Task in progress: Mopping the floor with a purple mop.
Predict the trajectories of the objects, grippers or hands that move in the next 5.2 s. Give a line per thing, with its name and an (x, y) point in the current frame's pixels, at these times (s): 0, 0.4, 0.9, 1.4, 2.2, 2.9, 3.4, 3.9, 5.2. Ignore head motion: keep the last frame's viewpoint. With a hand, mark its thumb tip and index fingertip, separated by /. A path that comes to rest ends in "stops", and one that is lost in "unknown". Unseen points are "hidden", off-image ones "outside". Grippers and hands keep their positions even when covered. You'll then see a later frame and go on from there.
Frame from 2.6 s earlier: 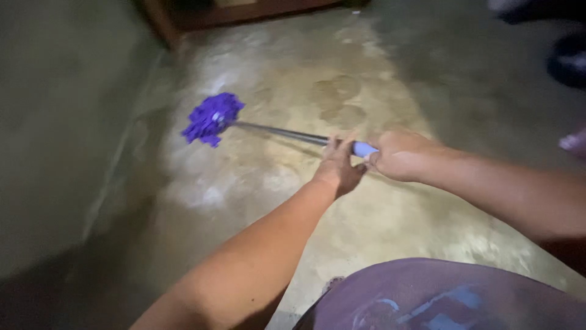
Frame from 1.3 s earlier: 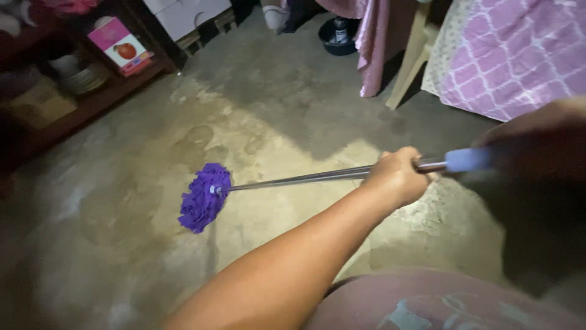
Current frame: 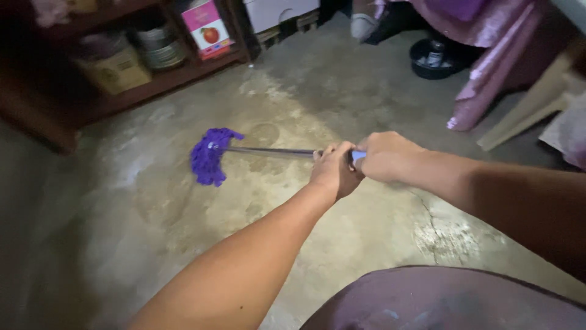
purple mop with metal handle: (218, 148) (248, 153) (354, 183) (439, 221) (279, 150) (237, 137) (316, 162) (445, 186) (220, 155)
left hand: (363, 168)/(355, 151) (440, 182)/(425, 162) outside outside (455, 165)/(454, 148) (380, 196)/(372, 185) (551, 199)/(533, 181) outside (349, 194)/(349, 180)
right hand: (359, 162)/(361, 159) (438, 172)/(427, 159) outside outside (488, 156)/(497, 150) (419, 211)/(413, 199) outside outside (383, 217)/(362, 176)

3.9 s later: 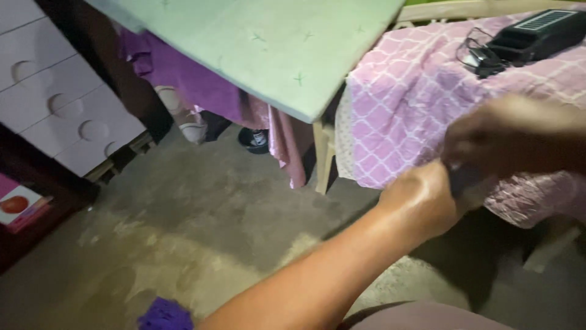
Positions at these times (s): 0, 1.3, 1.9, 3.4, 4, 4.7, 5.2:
purple mop with metal handle: (169, 319) outside outside (199, 289) (98, 295) (45, 298) (62, 306)
left hand: (476, 205)/(438, 178) outside/(165, 316) (151, 320)/(153, 316) (395, 239)/(382, 231) (269, 261)/(263, 253) (218, 274)/(214, 257) (257, 260)/(259, 246)
right hand: (451, 159)/(451, 160) outside/(148, 321) outside/(138, 318) (528, 209)/(527, 207) (285, 268)/(300, 258) (202, 272)/(218, 272) (240, 263)/(253, 258)

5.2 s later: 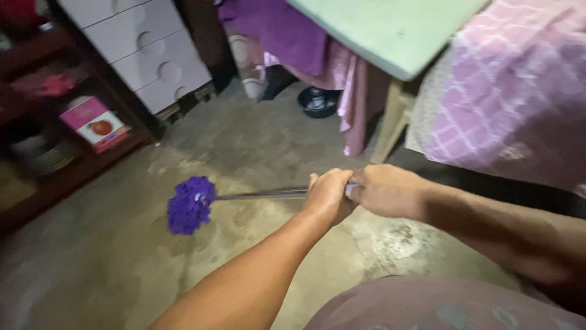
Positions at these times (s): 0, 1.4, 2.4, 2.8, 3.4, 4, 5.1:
purple mop with metal handle: (201, 198) (269, 213) (165, 198) (179, 195) (296, 200) (333, 205) (217, 156)
left hand: (357, 196)/(359, 185) (475, 220)/(471, 210) (288, 214)/(289, 210) (290, 219)/(290, 208) (461, 234)/(457, 214) (517, 266)/(511, 248) (302, 200)/(275, 164)
right hand: (350, 192)/(356, 193) (462, 221)/(482, 230) (289, 216)/(291, 219) (303, 222)/(316, 224) (549, 249)/(550, 241) outside (294, 175)/(295, 182)

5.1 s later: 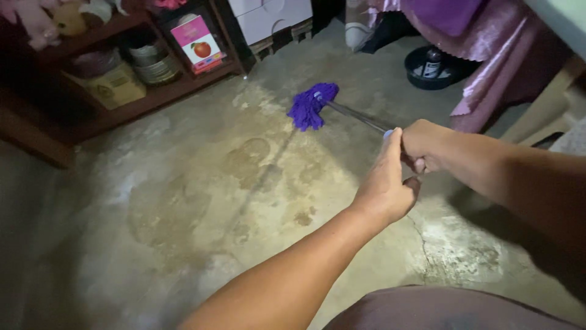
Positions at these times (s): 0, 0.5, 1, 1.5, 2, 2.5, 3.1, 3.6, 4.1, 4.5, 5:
purple mop with metal handle: (320, 98) (325, 101) (372, 132) (478, 233) (473, 247) (385, 162) (287, 125) (279, 124) (350, 154) (414, 242) (427, 263)
left hand: (415, 180)/(394, 126) (421, 191)/(428, 146) (524, 264)/(521, 238) outside outside outside (400, 188)/(398, 139) (383, 190)/(390, 159) (548, 305)/(527, 270) outside outside
right hand: (396, 145)/(395, 153) (414, 174)/(416, 181) (535, 275)/(532, 262) outside outside outside (389, 178)/(402, 165) (391, 180)/(396, 174) (564, 320)/(563, 300) outside outside

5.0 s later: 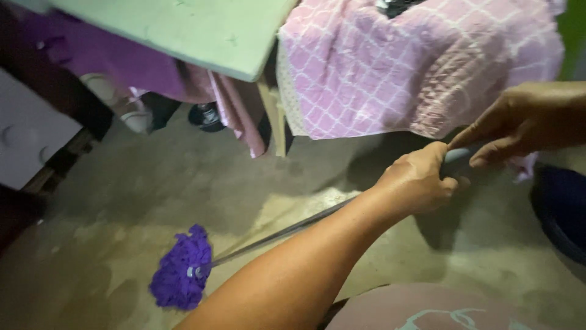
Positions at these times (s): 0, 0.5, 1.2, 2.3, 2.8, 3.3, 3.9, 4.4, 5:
purple mop with metal handle: (196, 271) (118, 278) (7, 307) (70, 293) (182, 277) (161, 276) (11, 313) outside (74, 291)
left hand: (459, 184)/(448, 155) (322, 167)/(311, 147) (163, 236)/(156, 227) (254, 226)/(244, 213) (422, 182)/(406, 159) (388, 184)/(370, 176) (196, 273)/(198, 260) (162, 289)/(162, 276) (252, 236)/(253, 219)
right hand: (481, 166)/(458, 150) (321, 155)/(317, 149) (139, 239)/(157, 231) (249, 223)/(252, 218) unknown

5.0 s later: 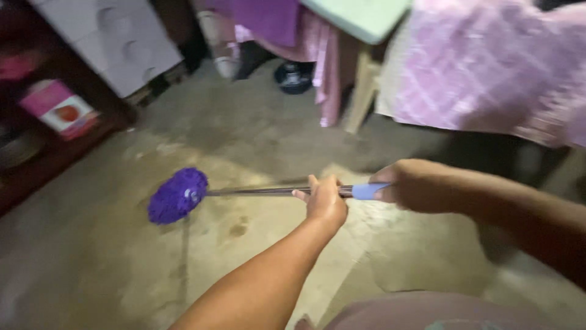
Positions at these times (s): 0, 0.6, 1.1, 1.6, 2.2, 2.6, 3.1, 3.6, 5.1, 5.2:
purple mop with metal handle: (192, 194) (332, 218) (299, 180) (228, 137) (200, 129) (220, 130) (297, 159) (342, 195) (220, 130) (225, 130)
left hand: (338, 202)/(341, 187) outside (471, 249)/(464, 244) (346, 189)/(344, 166) (293, 178)/(285, 146) (339, 185)/(342, 155) (535, 242)/(521, 219) outside (309, 191)/(310, 181) (321, 193)/(322, 182)
right hand: (377, 195)/(374, 191) outside (540, 270)/(523, 259) (338, 175)/(338, 183) (291, 159)/(295, 169) (335, 170)/(342, 180) (532, 229)/(529, 227) outside (317, 201)/(323, 199) (321, 196)/(333, 193)

